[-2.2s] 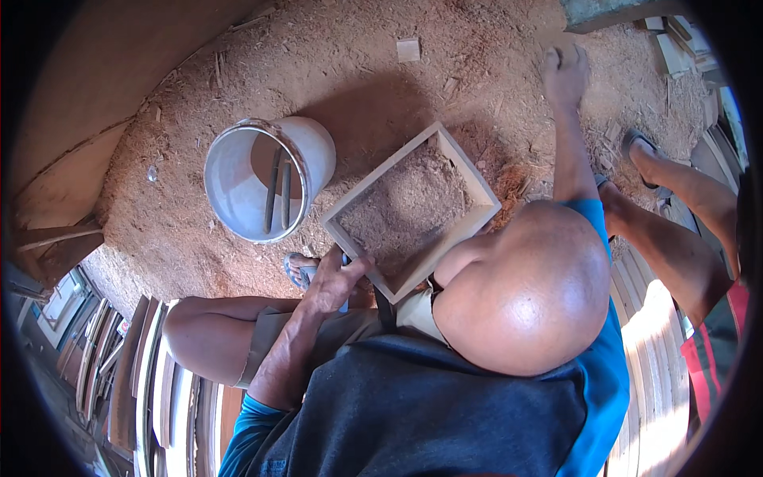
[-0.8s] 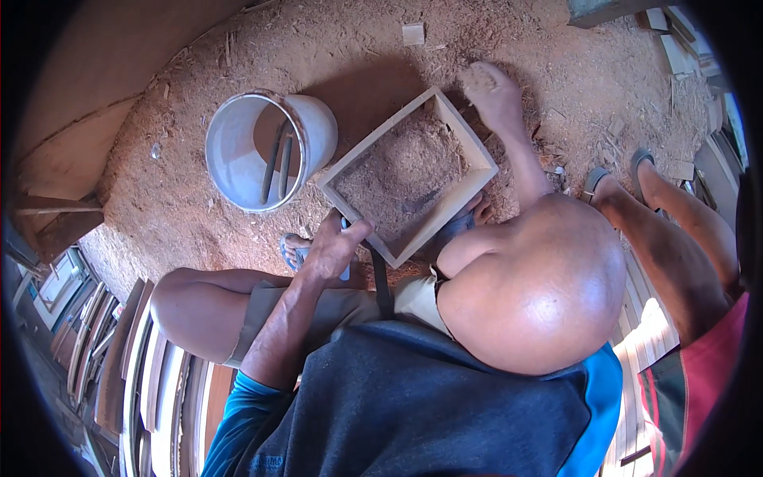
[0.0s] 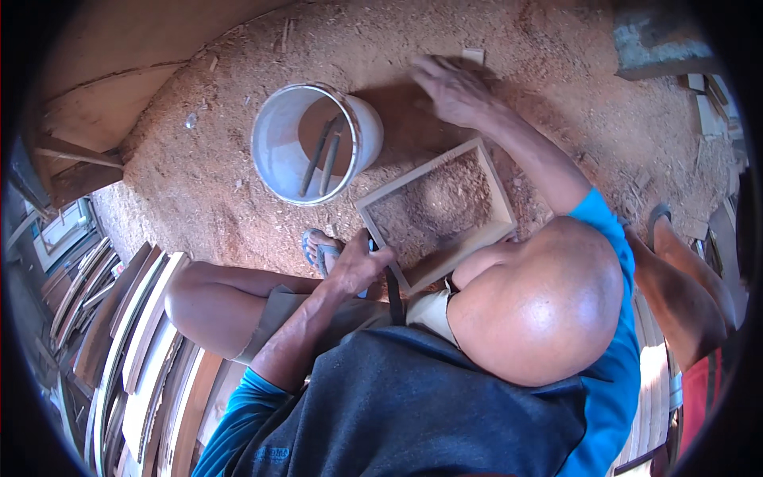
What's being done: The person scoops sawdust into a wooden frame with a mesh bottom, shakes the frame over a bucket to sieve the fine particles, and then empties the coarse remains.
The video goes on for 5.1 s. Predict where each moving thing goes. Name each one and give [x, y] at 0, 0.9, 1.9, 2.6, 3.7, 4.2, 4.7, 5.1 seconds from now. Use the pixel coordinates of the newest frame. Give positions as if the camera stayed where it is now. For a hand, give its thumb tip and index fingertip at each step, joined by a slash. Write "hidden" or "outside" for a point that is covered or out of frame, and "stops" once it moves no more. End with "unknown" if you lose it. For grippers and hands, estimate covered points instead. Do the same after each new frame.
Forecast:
wooden frame sieve with mesh bottom: [436, 215] [439, 213] [449, 202] [429, 206] [444, 200] [448, 195] [427, 204] [425, 197]
small pale blue plastic piece: [362, 292] [365, 291] [373, 281] [359, 293] [376, 274] [376, 272] [360, 285] [361, 282]
left hand: [395, 251]/[383, 242] [394, 250]/[389, 245] [407, 238]/[399, 231] [381, 251]/[380, 252] [405, 232]/[397, 223] [404, 232]/[395, 225] [385, 244]/[379, 242] [383, 240]/[378, 239]
right hand: [417, 97]/[411, 75] [456, 102]/[450, 94] [530, 93]/[526, 88] [442, 64]/[445, 32] [483, 157]/[484, 147] [489, 129]/[503, 97] [458, 93]/[460, 71] [493, 126]/[499, 115]

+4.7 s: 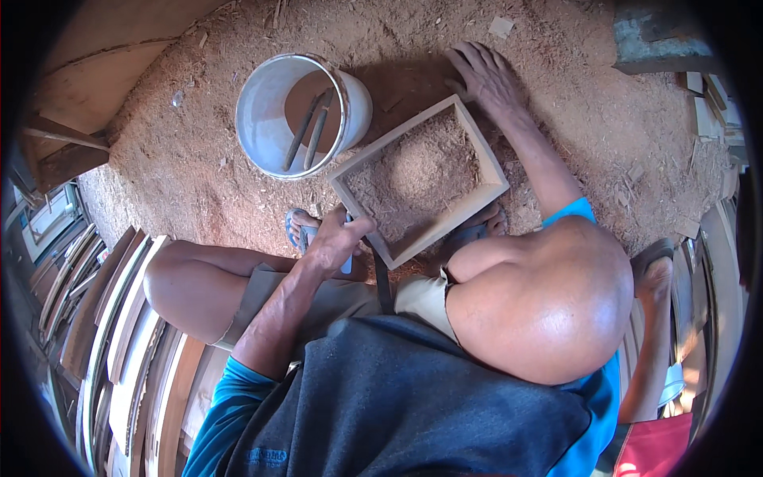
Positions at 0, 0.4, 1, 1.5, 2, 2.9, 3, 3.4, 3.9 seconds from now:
wooden frame sieve with mesh bottom: [420, 180] [418, 172] [435, 178] [450, 166] [311, 104] [274, 101] [282, 92] [296, 79] [292, 73]
small pale blue plastic piece: [347, 265] [347, 261] [364, 253] [358, 253] [200, 188] [200, 161] [207, 158] [215, 145] [219, 140]
left hand: [374, 220]/[367, 220] [372, 215]/[367, 216] [391, 210]/[383, 202] [385, 208]/[382, 189] [221, 161]/[254, 143] [213, 129]/[241, 119] [214, 130]/[242, 117] [219, 116]/[246, 109] [227, 112]/[248, 103]
right hand: [455, 69]/[458, 48] [490, 105]/[496, 95] [467, 143]/[467, 128] [557, 94]/[565, 68] [418, 22]/[429, 14] [339, 41]/[362, 38] [350, 29]/[370, 31] [355, 21]/[377, 23] [346, 18]/[366, 19]

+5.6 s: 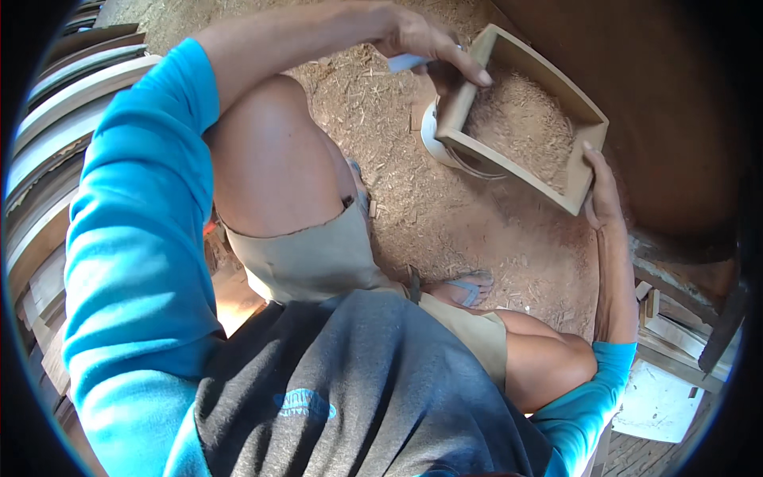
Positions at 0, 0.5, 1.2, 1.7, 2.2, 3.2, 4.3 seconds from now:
wooden frame sieve with mesh bottom: [522, 119] [513, 114] [500, 114] [496, 105] [492, 108] [476, 105] [515, 122]
small pale blue plastic piece: [405, 62] [402, 65] [382, 40] [386, 33] [375, 41] [362, 35] [387, 46]
left hand: [483, 87]/[453, 87] [472, 83]/[450, 70] [463, 68]/[438, 66] [453, 45]/[431, 53] [440, 60]/[416, 62] [438, 56]/[413, 56] [458, 65]/[435, 53]
right hand: [587, 148]/[572, 142] [579, 145]/[563, 147] [567, 150]/[558, 151] [567, 127]/[551, 137] [567, 136]/[550, 135] [565, 143]/[537, 141] [577, 161]/[555, 148]

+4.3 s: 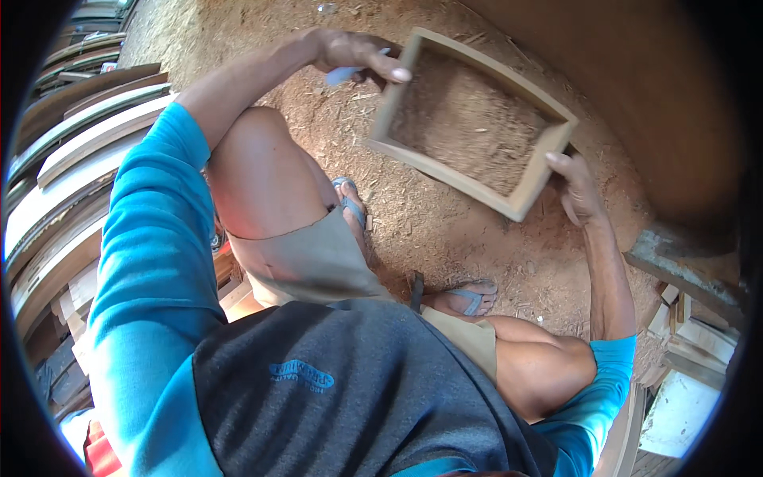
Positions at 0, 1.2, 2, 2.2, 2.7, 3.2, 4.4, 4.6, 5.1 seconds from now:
wooden frame sieve with mesh bottom: [473, 123] [471, 125] [477, 117] [453, 114] [490, 90] [387, 32] [217, 53] outside [485, 16]
small pale blue plastic piece: [342, 75] [351, 83] [364, 74] [349, 68] [373, 60] [282, 40] hidden hidden hidden
left hand: [398, 80]/[396, 71] [416, 81]/[409, 74] [436, 70]/[414, 59] [434, 63]/[412, 57] [427, 36]/[419, 60] outside/[318, 24] [220, 93]/[202, 74] [270, 40]/[247, 9] [471, 63]/outside
right hand: [544, 151]/[528, 143] [553, 132]/[532, 144] [560, 135]/[540, 137] [552, 133]/[531, 131] [591, 96]/[576, 86] [590, 93]/[577, 98] [597, 245]/[600, 246] [538, 218]/[548, 203] [521, 219]/[533, 202]

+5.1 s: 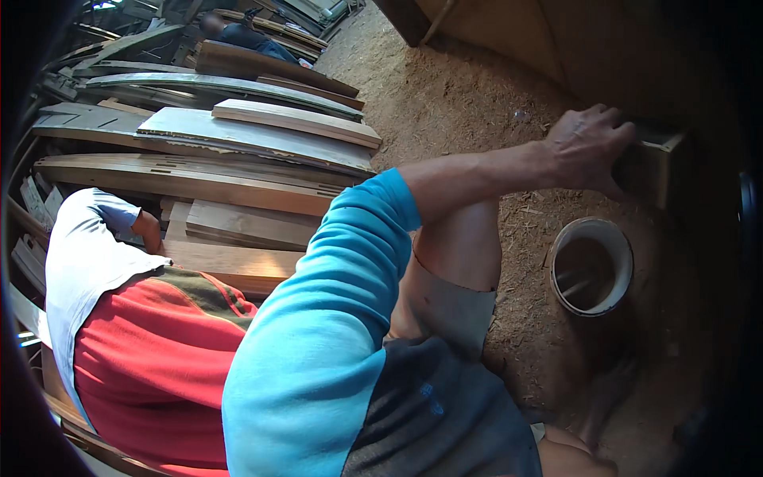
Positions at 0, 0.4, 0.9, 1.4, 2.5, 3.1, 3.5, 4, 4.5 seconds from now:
wooden frame sieve with mesh bottom: [644, 163] [680, 218] [653, 355] [615, 368] [594, 378] [580, 352] [581, 355] [586, 355] [592, 352]
small pale blue plastic piece: hidden hidden [647, 303] [610, 322] [542, 355] [515, 346] [518, 349] [520, 351] [526, 350]
left hand: [626, 205]/[629, 137] [669, 250]/[675, 177] [648, 360]/[649, 308] [617, 363]/[608, 331] [582, 353]/[574, 342] [552, 334]/[540, 338] [554, 339]/[543, 340] [558, 343]/[546, 338] [565, 344]/[557, 334]
right hand: [613, 368]/[630, 355] [612, 360]/[620, 353] [632, 432]/[636, 444] [620, 417]/[636, 418] [609, 456]/[613, 460] [653, 438]/[657, 445] [643, 442]/[649, 447] [638, 395]/[652, 399] [630, 383]/[637, 382]

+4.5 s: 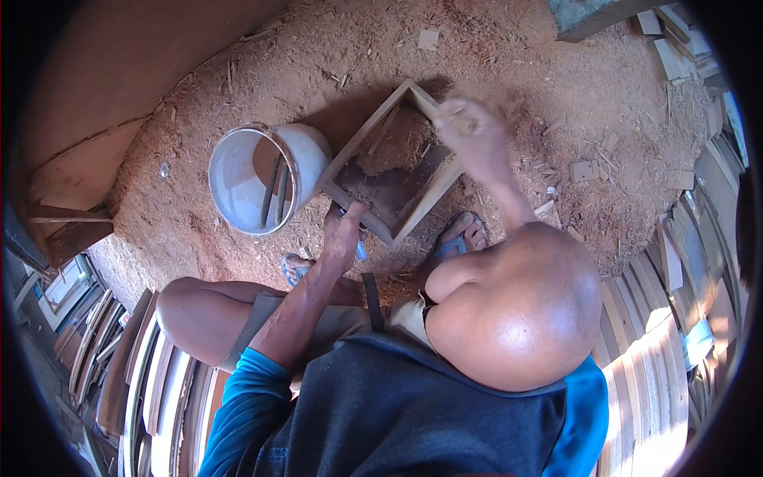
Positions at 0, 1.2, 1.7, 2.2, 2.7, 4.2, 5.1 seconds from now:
wooden frame sieve with mesh bottom: [393, 162] [374, 221] [376, 217] [376, 209] [379, 200] [384, 191] [381, 183]
small pale blue plastic piece: [360, 250] [331, 301] [330, 294] [333, 290] [338, 281] [352, 274] [358, 265]
left hand: [364, 205]/[358, 204] [334, 264]/[342, 262] [332, 254]/[340, 254] [333, 251]/[341, 250] [338, 243]/[341, 242] [352, 241]/[353, 242] [357, 227]/[356, 226]
right hand: [441, 123]/[448, 107] [395, 108]/[387, 101] [408, 121]/[405, 109] [472, 121]/[514, 92] [454, 111]/[456, 90] [480, 98]/[502, 79] [415, 142]/[422, 119]

